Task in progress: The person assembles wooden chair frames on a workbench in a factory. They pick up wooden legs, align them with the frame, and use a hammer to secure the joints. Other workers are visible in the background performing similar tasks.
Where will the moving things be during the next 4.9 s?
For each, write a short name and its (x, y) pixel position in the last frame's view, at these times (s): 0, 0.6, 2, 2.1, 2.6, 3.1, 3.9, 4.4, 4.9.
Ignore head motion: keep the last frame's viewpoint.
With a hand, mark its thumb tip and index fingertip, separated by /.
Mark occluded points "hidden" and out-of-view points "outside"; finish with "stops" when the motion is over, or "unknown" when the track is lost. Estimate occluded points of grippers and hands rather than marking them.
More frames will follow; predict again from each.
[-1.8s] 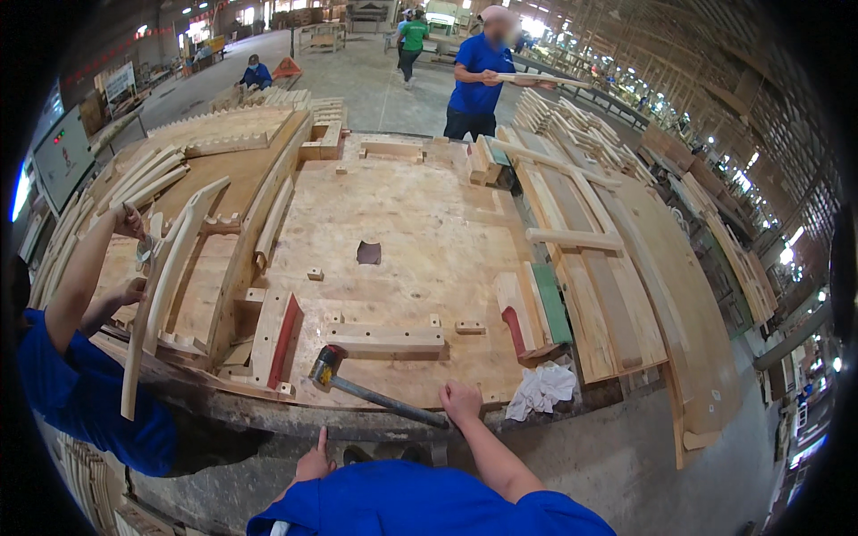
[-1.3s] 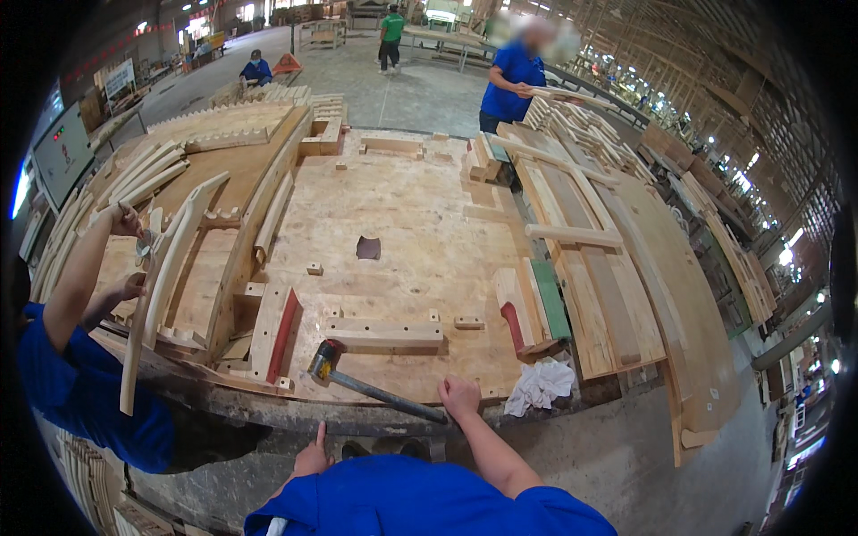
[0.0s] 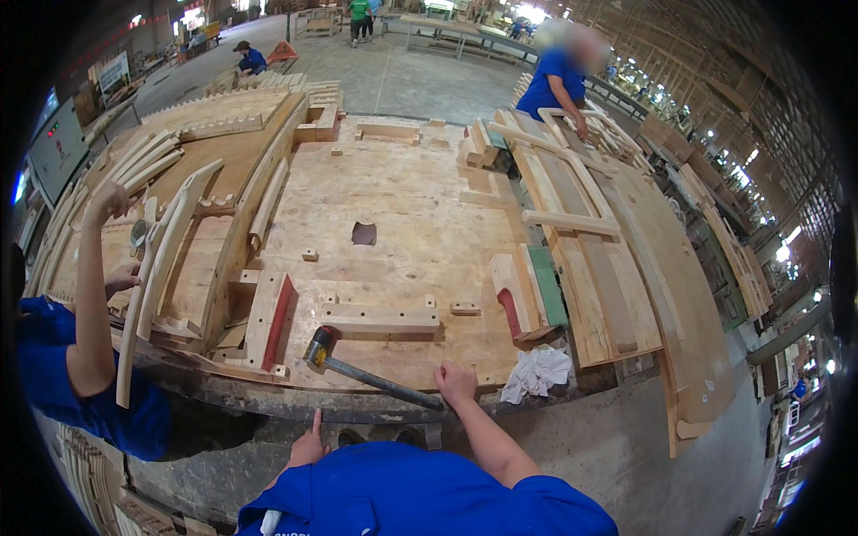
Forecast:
left hand: (330, 449)/(313, 410) (330, 448)/(313, 410) (329, 448)/(313, 410) (329, 449)/(313, 410) (330, 449)/(313, 410) (330, 449)/(313, 411) (331, 451)/(314, 412) (234, 380)/(231, 377) (137, 357)/(133, 353)

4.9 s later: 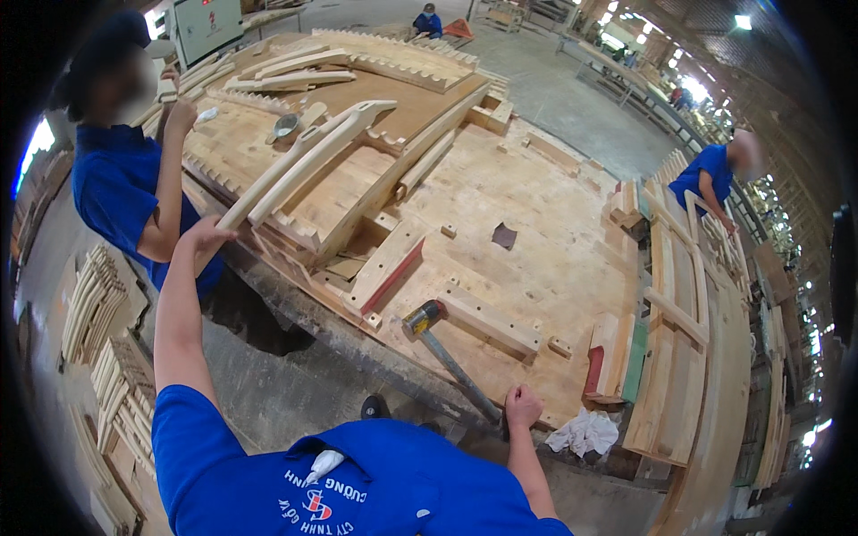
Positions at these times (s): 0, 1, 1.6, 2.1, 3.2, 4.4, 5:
long curved wooden chair leg: (288, 158) (416, 217) (427, 259) (425, 261) stops
flat wooden cross rail: hidden hidden hidden hidden hidden (339, 159) (371, 154)
left hand: (234, 235)/(229, 229) (352, 331)/(339, 311) (372, 339)/(353, 322) (367, 341)/(351, 322) (368, 342)/(351, 327) (395, 255)/(390, 233) (358, 174)/(348, 163)
right hand: (514, 385)/(516, 394) (511, 388)/(513, 394) (511, 390)/(514, 396) (469, 393)/(481, 384) (524, 378)/(526, 388) stops

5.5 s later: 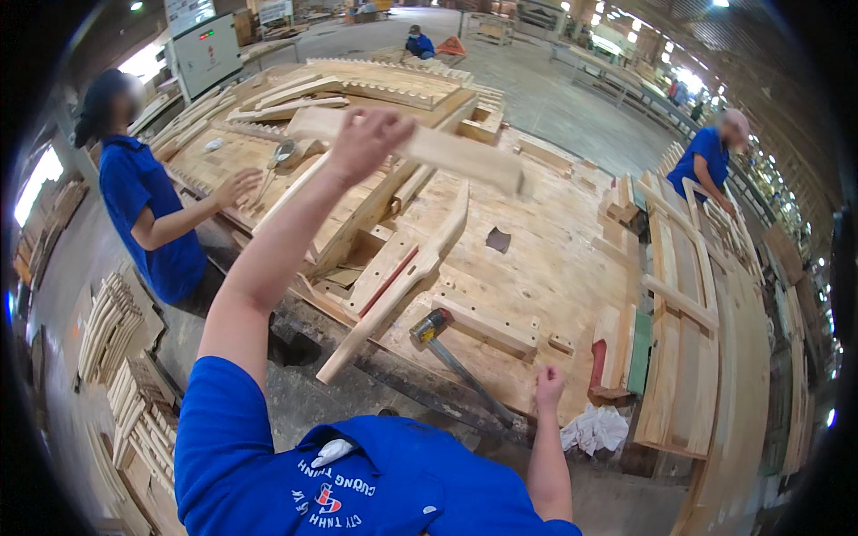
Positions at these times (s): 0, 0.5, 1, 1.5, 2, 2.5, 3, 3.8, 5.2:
flat wooden cross rail: (409, 143) (486, 268) (501, 293) (490, 297) (487, 298) (486, 298) (499, 302) stops
short wooden chair leg: hidden hidden hidden hidden hidden (292, 170) (303, 172) (543, 278) (560, 396)
left hand: (389, 145)/(418, 121) (487, 274)/(508, 254) (345, 371)/(331, 336) (348, 364)/(339, 331) (345, 369)/(339, 336) (334, 285)/(327, 269) (306, 201)/(293, 189) (516, 340)/(518, 317) (484, 333)/(510, 298)
right hand: (540, 367)/(539, 373) (498, 296)/(518, 264) (512, 311)/(526, 291) (496, 309)/(505, 295) (485, 301)/(494, 294) (486, 300)/(495, 294) (485, 375)/(484, 374) (495, 370)/(528, 351) (526, 460)/(552, 445)

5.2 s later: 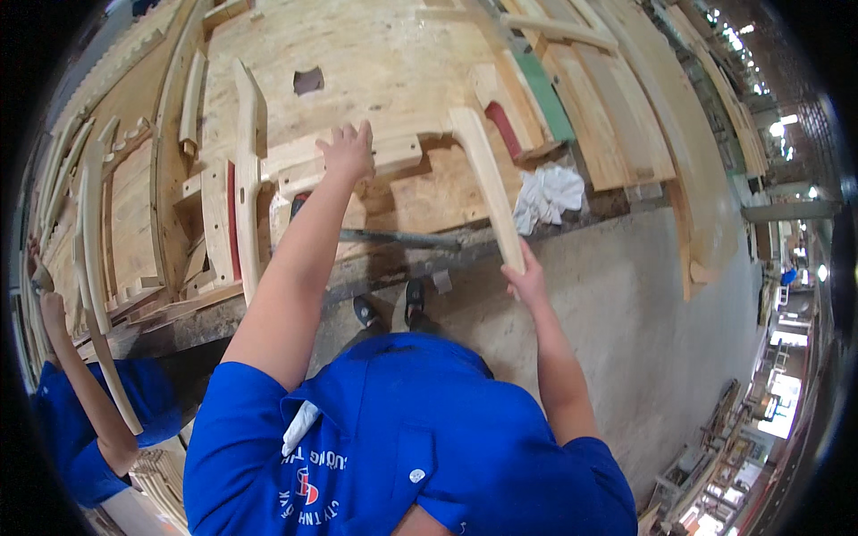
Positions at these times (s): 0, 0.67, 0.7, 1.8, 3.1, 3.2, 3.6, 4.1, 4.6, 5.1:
short wooden chair leg: (491, 188) (496, 191) (496, 190) (491, 193) (469, 196) (470, 192) stops
left hand: (365, 177)/(365, 123) (369, 174)/(370, 121) (369, 174)/(368, 120) (367, 180)/(362, 123) (375, 176)/(351, 127) stops
right hand: (503, 269)/(517, 238) (506, 264)/(520, 239) (506, 264)/(519, 238) (500, 266)/(511, 242) (480, 271)/(491, 245) (480, 271)/(491, 246) (475, 264)/(487, 241) (408, 251)/(415, 231) stops

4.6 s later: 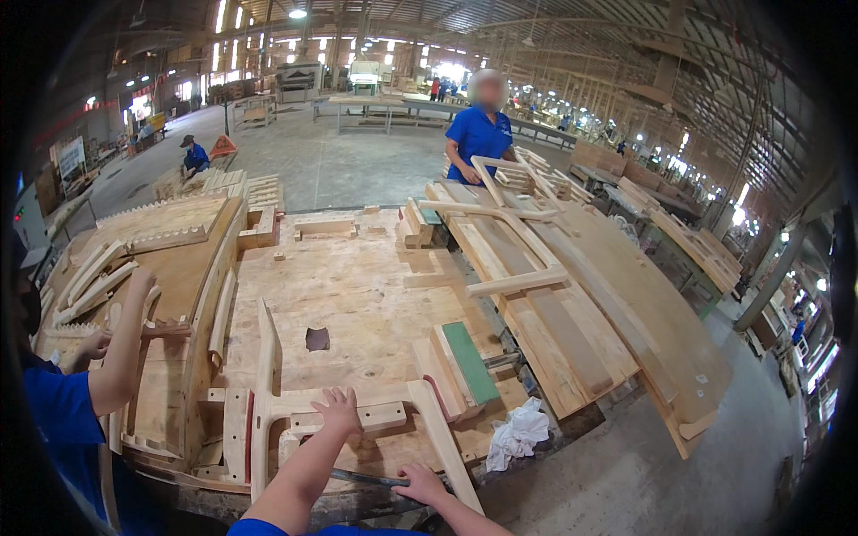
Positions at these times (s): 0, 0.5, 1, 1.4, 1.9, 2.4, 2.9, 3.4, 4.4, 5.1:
long curved wooden chair leg: (264, 407) (264, 407) (264, 407) (264, 407) (264, 407) (264, 407) (266, 418) (264, 421) stops
rubber mallet with dark handle: (353, 477) (353, 477) (353, 477) (353, 477) (355, 476) (347, 473) (309, 421) (347, 372) (371, 460) (356, 477)
thin brown square shim: hidden hidden hidden hidden hidden hidden (208, 455) (208, 455) (208, 455) (209, 418)
left hand: (360, 434)/(349, 388) (359, 434)/(346, 387) (359, 436)/(347, 388) (360, 437)/(347, 387) (355, 440)/(346, 387) (333, 431)/(323, 407) (281, 531)/(263, 525) (282, 529)/(265, 524) (209, 452)/(228, 464) (209, 436)/(219, 440)
right hand: (393, 488)/(400, 474) (391, 487)/(400, 474) (391, 487)/(400, 475) (391, 487)/(401, 475) (391, 489)/(401, 480) (393, 487)/(403, 480) (376, 471)/(381, 475) (378, 427)/(376, 445) (378, 489)/(388, 497) (390, 499)/(404, 499)

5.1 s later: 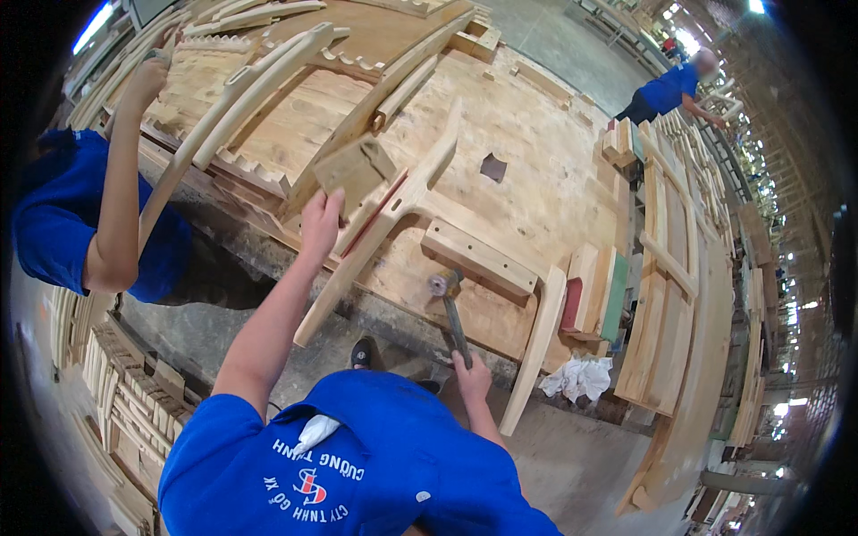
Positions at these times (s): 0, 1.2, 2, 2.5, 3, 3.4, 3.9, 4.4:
rubber mallet with dark handle: (450, 314) (430, 308) stops
thin brown square shim: (354, 172) (397, 157) (402, 163) stops
left hand: (340, 190)/(345, 200) (388, 165)/(375, 169) (398, 163)/(388, 160) (334, 300)/(324, 276) (327, 321)/(315, 294) stops
right hand: (455, 353)/(462, 360) (511, 386)/(544, 373) (512, 386)/(543, 371) (514, 390)/(530, 383) (446, 357)/(459, 347) stops

